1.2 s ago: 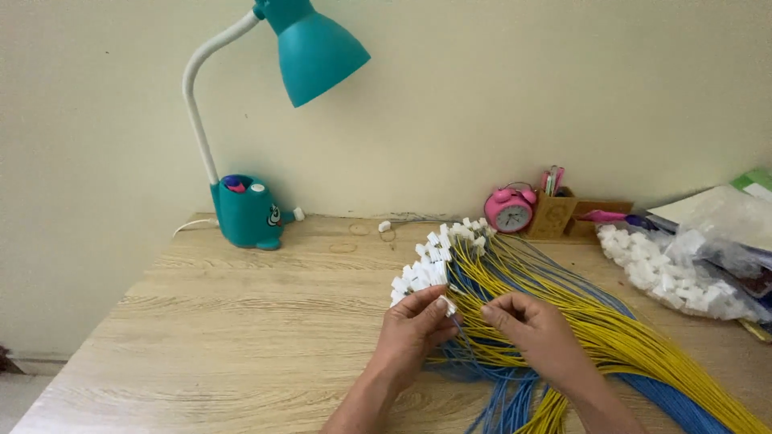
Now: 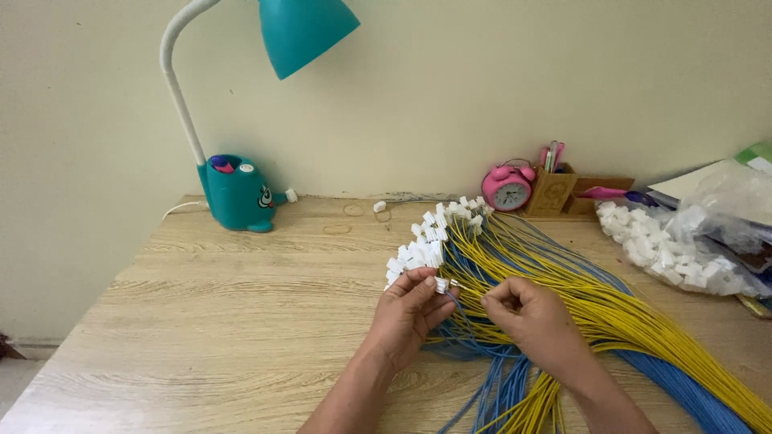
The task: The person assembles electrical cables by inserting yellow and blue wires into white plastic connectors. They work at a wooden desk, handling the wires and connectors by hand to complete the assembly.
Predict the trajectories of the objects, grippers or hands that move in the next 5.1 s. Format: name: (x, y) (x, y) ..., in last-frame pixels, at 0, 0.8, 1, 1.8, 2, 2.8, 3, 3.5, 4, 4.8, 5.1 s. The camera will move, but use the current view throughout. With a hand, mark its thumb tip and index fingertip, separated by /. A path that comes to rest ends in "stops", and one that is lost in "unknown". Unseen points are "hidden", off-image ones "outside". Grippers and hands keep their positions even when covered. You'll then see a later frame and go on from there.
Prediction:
white connector with blue wire: (442, 286) (441, 286) (441, 286) (442, 287) (444, 290) (442, 290) (442, 289) (448, 294) (448, 296) (452, 301) hidden
yellow wire: (475, 293) (473, 301) (472, 300) (469, 301) (470, 300) (470, 299) (468, 303) (464, 304) (463, 305) (465, 306) hidden
left hand: (435, 282)/(432, 275) (434, 283)/(433, 275) (434, 283)/(433, 275) (437, 282)/(434, 276) (438, 285)/(437, 277) (435, 284)/(432, 279) (435, 283)/(431, 277) (442, 290)/(439, 283) (442, 292)/(440, 284) (448, 296)/(446, 288) (446, 286)/(443, 281)
right hand: (485, 299)/(490, 313) (483, 309)/(488, 320) (483, 308)/(487, 318) (472, 306)/(478, 310) (476, 302)/(481, 306) (475, 303)/(476, 305) (476, 308)/(477, 315) (468, 311)/(473, 315) (468, 309)/(469, 314) (465, 310)/(471, 312) (463, 312)/(468, 301)

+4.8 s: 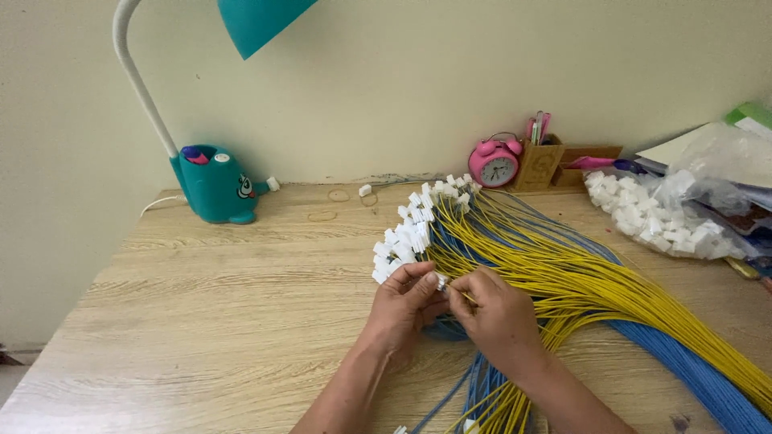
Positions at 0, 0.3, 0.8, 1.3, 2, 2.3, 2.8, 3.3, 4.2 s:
white connector with blue wire: (399, 430) (399, 430) outside outside (418, 268) stops
left hand: (435, 278)/(433, 269) (433, 267)/(431, 262) (421, 270)/(428, 259) (435, 278)/(445, 267) (421, 271)/(423, 256) (414, 266)/(418, 249) stops
right hand: (452, 290)/(458, 293) (450, 293)/(455, 281) (436, 426)/(436, 419) (429, 417)/(432, 417) (442, 295)/(448, 303) (446, 296)/(448, 300) (464, 402)/(465, 398) (439, 424)/(450, 422) (463, 415)/(463, 423)

